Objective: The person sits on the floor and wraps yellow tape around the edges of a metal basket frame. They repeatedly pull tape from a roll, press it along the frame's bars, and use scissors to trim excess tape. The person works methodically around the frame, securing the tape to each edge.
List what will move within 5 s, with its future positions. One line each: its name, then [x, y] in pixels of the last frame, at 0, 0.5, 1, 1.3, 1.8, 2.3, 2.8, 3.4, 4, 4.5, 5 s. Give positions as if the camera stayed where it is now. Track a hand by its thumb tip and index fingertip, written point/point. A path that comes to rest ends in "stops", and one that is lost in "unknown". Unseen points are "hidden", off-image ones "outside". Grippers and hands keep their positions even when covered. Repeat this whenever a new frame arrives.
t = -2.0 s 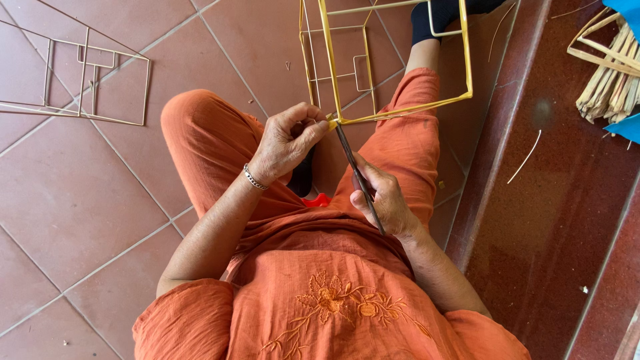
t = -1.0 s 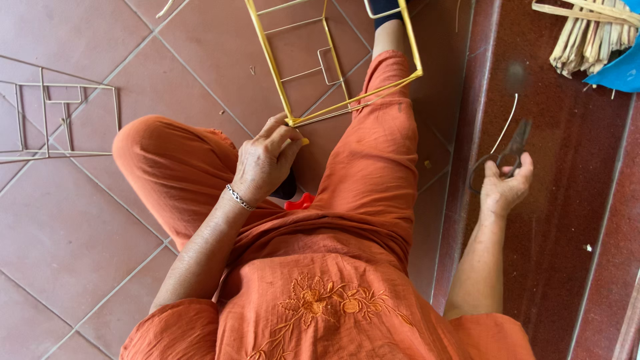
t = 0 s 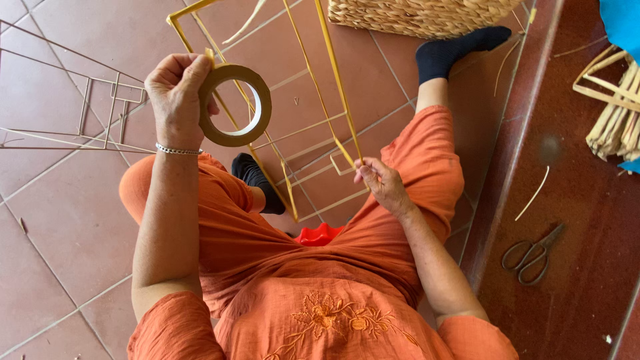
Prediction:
yellow-taped metal basket frame: [280, 95] [293, 106] [307, 80] [311, 97] [311, 97] [311, 97] [311, 97] [316, 102] [315, 99] stops
roll of yellow tape: [233, 105] [240, 109] [265, 181] [313, 193] [328, 206] [333, 189] [335, 183] [279, 199] [271, 187] [265, 177] [239, 189]
left hand: [203, 58]/[207, 67] [224, 61]/[226, 68] [258, 150]/[260, 150] [323, 186]/[323, 180] [337, 204]/[342, 190] [326, 204]/[327, 176] [332, 198]/[330, 174] [298, 200]/[285, 194] [292, 178]/[265, 182] [287, 177]/[268, 166] [286, 181]/[285, 177]
right hand: [360, 169]/[355, 165] [369, 161]/[359, 163] [365, 122]/[354, 125] [378, 132]/[375, 124] [347, 194]/[350, 194] [364, 168]/[370, 174] [366, 160]/[376, 162] [371, 159]/[380, 157] [371, 158]/[377, 161] [367, 158]/[365, 159] [359, 162]/[361, 160]

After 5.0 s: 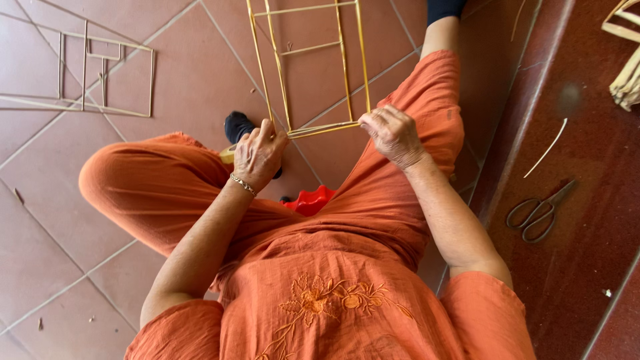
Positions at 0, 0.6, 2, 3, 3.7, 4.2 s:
yellow-taped metal basket frame: [310, 45] outside outside [318, 26] [335, 27] [338, 22]
roll of yellow tape: [234, 154] [249, 100] [252, 123] [280, 126] [301, 128] [308, 130]
dark metal scissors: [540, 211] [540, 211] [540, 211] [541, 207] [348, 153] [334, 142]
left hand: [283, 144]/[282, 140] [291, 85]/[296, 81] [307, 107]/[303, 107] [295, 102]/[294, 99] [309, 110]/[303, 110] [310, 113]/[308, 112]
right hand: [359, 122]/[362, 120] [376, 53]/[379, 54] [409, 92]/[425, 68] [542, 208]/[545, 203] [352, 161]/[341, 144] [329, 147]/[331, 131]

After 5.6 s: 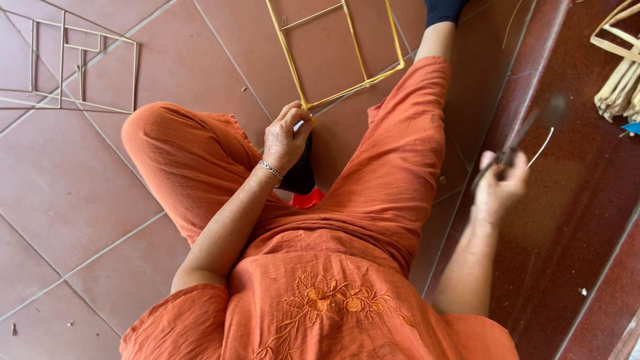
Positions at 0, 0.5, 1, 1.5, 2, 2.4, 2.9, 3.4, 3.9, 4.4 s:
yellow-taped metal basket frame: [330, 25] [337, 24] [318, 68] [316, 38] [306, 16] [300, 27] [300, 27] [300, 27] [297, 19] [303, 23]
roll of yellow tape: [299, 126] [302, 122] [276, 53] outside [155, 5] [302, 158] [328, 141] [335, 131] [335, 125] [317, 141]
dark metal scissors: [503, 160] [525, 204] [540, 221] stops
left hand: [311, 120]/[306, 116] [320, 115]/[314, 113] [239, 8]/[238, 7] outside outside [308, 142]/[313, 135] [339, 156]/[338, 116] [333, 162]/[331, 131] [332, 149]/[330, 122] [319, 160]/[317, 135]
right hand: [488, 152]/[506, 145] [524, 207]/[530, 212] [369, 173]/[361, 143] [398, 111]/[381, 103] [396, 58]/[382, 42] [378, 92]/[388, 80] [358, 134]/[362, 134] [390, 80]/[393, 82] [388, 73]/[396, 75] [392, 69]/[412, 77]

